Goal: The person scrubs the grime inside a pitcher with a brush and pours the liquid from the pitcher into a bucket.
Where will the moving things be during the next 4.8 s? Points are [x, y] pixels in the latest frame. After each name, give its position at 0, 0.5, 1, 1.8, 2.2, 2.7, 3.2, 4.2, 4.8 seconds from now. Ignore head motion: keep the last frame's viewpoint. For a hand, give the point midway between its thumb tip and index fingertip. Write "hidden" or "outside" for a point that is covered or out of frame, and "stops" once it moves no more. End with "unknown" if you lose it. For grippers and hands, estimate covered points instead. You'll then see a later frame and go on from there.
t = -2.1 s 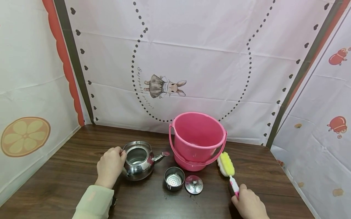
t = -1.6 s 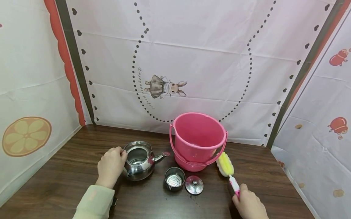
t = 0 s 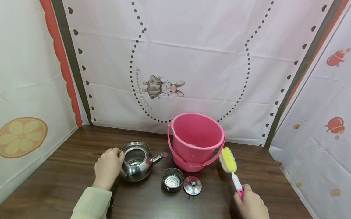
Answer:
yellow sponge brush with pink and white handle: [233, 174] [234, 173] [236, 171] [239, 167] [241, 165] [242, 164] [242, 163] [237, 160] [233, 158]
right hand: [231, 191] [232, 190] [233, 188] [236, 185] [237, 183] [239, 182] [239, 181] [233, 178] [230, 176]

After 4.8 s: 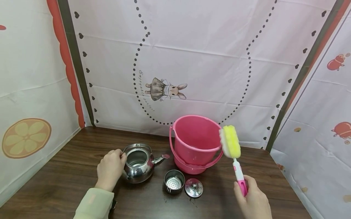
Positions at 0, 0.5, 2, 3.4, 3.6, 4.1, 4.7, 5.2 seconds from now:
yellow sponge brush with pink and white handle: [235, 160] [228, 158] [206, 155] [183, 155] [178, 156] [168, 162] [161, 168] [161, 168]
right hand: [231, 179] [225, 177] [203, 174] [183, 172] [180, 173] [172, 177] [166, 181] [174, 180]

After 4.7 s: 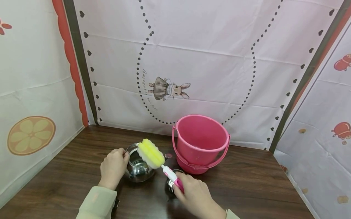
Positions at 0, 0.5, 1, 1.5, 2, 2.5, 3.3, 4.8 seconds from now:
yellow sponge brush with pink and white handle: [163, 167] [163, 167] [163, 160] [159, 154] [155, 155] [153, 153] [150, 153] [146, 158]
right hand: [168, 180] [176, 179] [177, 166] [171, 156] [167, 158] [163, 156] [158, 160] [157, 160]

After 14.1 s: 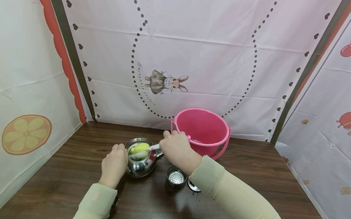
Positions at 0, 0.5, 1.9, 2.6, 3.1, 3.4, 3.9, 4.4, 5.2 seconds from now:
yellow sponge brush with pink and white handle: [150, 148] [149, 149] [149, 149] [152, 145] [160, 146] [161, 152] [163, 157] [163, 160] [163, 162]
right hand: [161, 147] [160, 150] [161, 149] [163, 146] [173, 149] [175, 155] [177, 166] [175, 172] [177, 174]

